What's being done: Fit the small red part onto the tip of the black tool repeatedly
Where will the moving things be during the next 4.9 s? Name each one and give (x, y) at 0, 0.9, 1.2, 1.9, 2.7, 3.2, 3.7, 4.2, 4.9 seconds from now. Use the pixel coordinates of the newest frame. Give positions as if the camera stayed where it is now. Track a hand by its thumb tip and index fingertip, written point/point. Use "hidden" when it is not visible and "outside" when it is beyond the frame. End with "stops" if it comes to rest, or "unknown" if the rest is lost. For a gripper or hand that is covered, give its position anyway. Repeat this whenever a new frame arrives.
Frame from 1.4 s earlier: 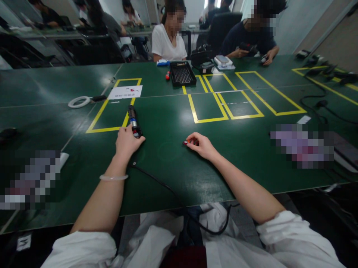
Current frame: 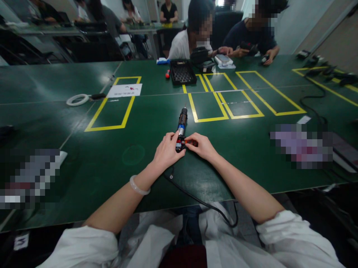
black corded electric screwdriver: (181, 130) (170, 124) (134, 120) (108, 121) stops
left hand: (184, 150)/(181, 131) (170, 139)/(166, 126) (138, 132)/(130, 121) (114, 135)/(105, 131) (183, 145)/(179, 142) (182, 143)/(181, 145) (183, 149)/(182, 145) stops

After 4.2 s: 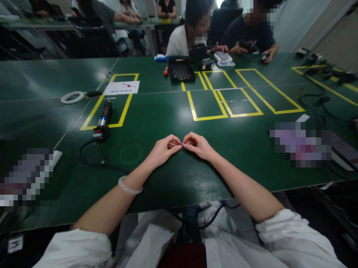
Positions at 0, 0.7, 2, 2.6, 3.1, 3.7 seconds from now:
black corded electric screwdriver: (103, 121) (103, 121) hidden (179, 129) stops

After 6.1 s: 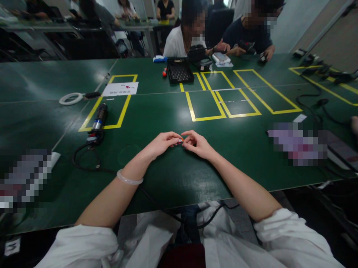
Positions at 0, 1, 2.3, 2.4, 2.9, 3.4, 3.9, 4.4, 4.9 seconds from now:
black corded electric screwdriver: (98, 124) (98, 124) (98, 124) (98, 124) (97, 124) (103, 123) (116, 122) (171, 126) (179, 130)
left hand: (182, 141)/(182, 140) (183, 146)/(180, 142) (180, 141)/(180, 141) (170, 135)/(170, 134) (111, 134)/(93, 131) (119, 133)/(107, 129) (131, 134)/(118, 126) (174, 145)/(170, 127) (180, 149)/(179, 131)

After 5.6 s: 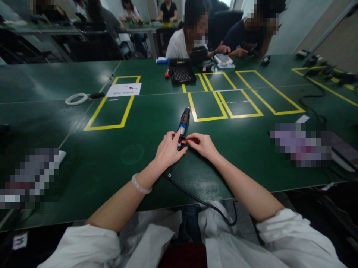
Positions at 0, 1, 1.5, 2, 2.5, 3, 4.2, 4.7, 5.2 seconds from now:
black corded electric screwdriver: (182, 130) (125, 120) (99, 123) stops
left hand: (185, 147)/(181, 130) (130, 129)/(121, 121) (107, 132)/(93, 126) (102, 129)/(96, 127) (183, 141)/(183, 132) (180, 140)/(181, 143) (185, 146)/(182, 143) (185, 146)/(182, 143) (164, 132)/(163, 130)

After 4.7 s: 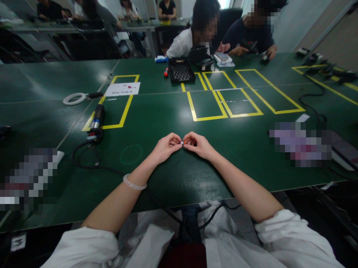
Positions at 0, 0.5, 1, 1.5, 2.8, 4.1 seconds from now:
black corded electric screwdriver: (97, 124) (97, 124) (97, 124) (97, 125) (176, 129) (179, 129)
left hand: (184, 146)/(181, 142) (163, 132)/(162, 130) (114, 133)/(97, 130) (109, 135)/(93, 132) (178, 148)/(175, 131) (180, 144)/(175, 130)

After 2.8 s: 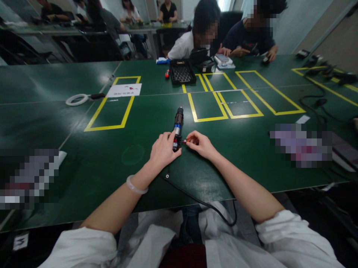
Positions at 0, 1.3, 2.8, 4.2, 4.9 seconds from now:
black corded electric screwdriver: (178, 130) (180, 130) hidden (100, 126) (100, 126)

